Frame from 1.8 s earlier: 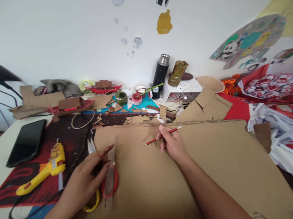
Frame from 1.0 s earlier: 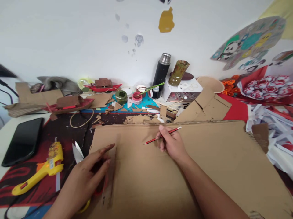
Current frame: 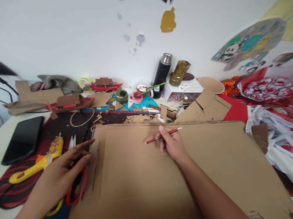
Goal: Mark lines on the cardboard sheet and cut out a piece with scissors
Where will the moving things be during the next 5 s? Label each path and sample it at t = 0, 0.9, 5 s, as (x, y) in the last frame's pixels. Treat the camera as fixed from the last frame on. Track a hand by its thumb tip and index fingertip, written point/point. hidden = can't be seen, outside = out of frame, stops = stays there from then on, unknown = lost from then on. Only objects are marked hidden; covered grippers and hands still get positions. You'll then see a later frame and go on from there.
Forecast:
clear plastic ruler: (92, 164) (98, 163) (99, 162)
red pencil: (163, 136) (160, 135) (120, 153)
scissors with yellow and red handles: (72, 164) (70, 158) (70, 158)
left hand: (92, 154)/(93, 142) (96, 148)/(98, 135) (96, 148)/(101, 136)
right hand: (158, 125)/(157, 139) (156, 123)/(155, 137) (109, 149)/(109, 160)

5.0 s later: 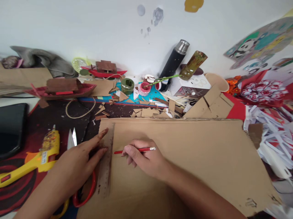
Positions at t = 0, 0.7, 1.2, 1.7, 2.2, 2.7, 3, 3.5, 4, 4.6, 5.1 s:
red pencil: (135, 150) (135, 151) (136, 151) (135, 151) (156, 139) (140, 152) (136, 152) stops
right hand: (124, 147)/(122, 158) (124, 148)/(123, 161) (125, 147)/(124, 161) (124, 148)/(124, 161) (154, 128)/(146, 142) (132, 145)/(128, 159) (126, 148)/(124, 161) (122, 149)/(121, 163) stops

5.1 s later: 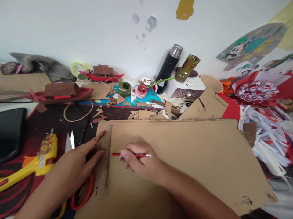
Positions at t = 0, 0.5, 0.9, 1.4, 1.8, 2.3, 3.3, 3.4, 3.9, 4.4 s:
clear plastic ruler: (104, 161) (104, 161) (103, 161) (116, 162) (124, 162) (126, 161) (131, 167) (132, 166) (128, 153) (126, 146)
red pencil: (131, 155) (138, 150) (159, 139) (173, 128) (173, 126) (171, 128) (169, 130) (170, 130) (169, 131) (168, 131)
right hand: (120, 152)/(119, 164) (133, 142)/(128, 156) (157, 130)/(149, 142) (170, 117)/(162, 129) (172, 116)/(163, 127) (170, 119)/(160, 129) (167, 121)/(159, 131) (166, 121)/(159, 131) (165, 122)/(158, 133) (164, 123)/(157, 134)

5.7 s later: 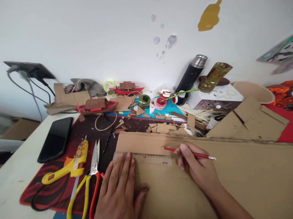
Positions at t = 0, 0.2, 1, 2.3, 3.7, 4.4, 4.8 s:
clear plastic ruler: (143, 159) (143, 159) (143, 159) (141, 158) (137, 159) stops
red pencil: (188, 153) (188, 152) (188, 152) (190, 150) (154, 143) stops
right hand: (180, 143)/(174, 155) (181, 143)/(175, 155) (180, 143)/(175, 155) (185, 139)/(179, 150) (146, 132)/(144, 144) (150, 134)/(147, 146) (149, 133)/(147, 146)

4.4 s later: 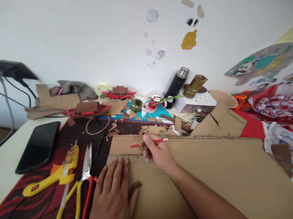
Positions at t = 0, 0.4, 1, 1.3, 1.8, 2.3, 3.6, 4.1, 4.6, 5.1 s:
red pencil: (148, 143) (149, 143) (149, 143) (148, 146) (145, 149) stops
right hand: (144, 134)/(141, 146) (143, 134)/(141, 146) (144, 134)/(141, 146) (141, 136)/(141, 148) (137, 141)/(137, 154) (137, 142)/(136, 154) (138, 140)/(137, 152) (136, 142)/(136, 153) (135, 142)/(136, 155) (135, 143)/(136, 156)

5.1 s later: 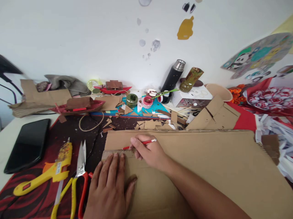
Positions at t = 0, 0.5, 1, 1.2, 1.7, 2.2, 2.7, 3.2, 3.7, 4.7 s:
clear plastic ruler: (126, 155) (127, 155) (126, 155) (126, 154) (126, 154) (126, 155) (127, 154) (131, 154) (132, 154) (148, 154)
red pencil: (139, 144) (140, 144) (139, 145) (139, 145) (140, 144) (139, 144) (147, 138) (169, 134) (170, 136) (173, 134)
left hand: (131, 176)/(124, 154) (131, 176)/(124, 154) (131, 176)/(124, 154) (131, 177)/(124, 154) (131, 176)/(124, 156) (132, 177)/(124, 155) (131, 177)/(125, 155) (131, 176)/(126, 155) (131, 177)/(127, 155) (148, 181)/(144, 156)
right hand: (130, 138)/(131, 151) (130, 137)/(131, 149) (130, 138)/(131, 150) (130, 138)/(131, 151) (130, 138)/(131, 149) (130, 138)/(131, 151) (141, 129)/(139, 141) (165, 126)/(160, 136) (166, 127)/(160, 137) (171, 124)/(164, 135)

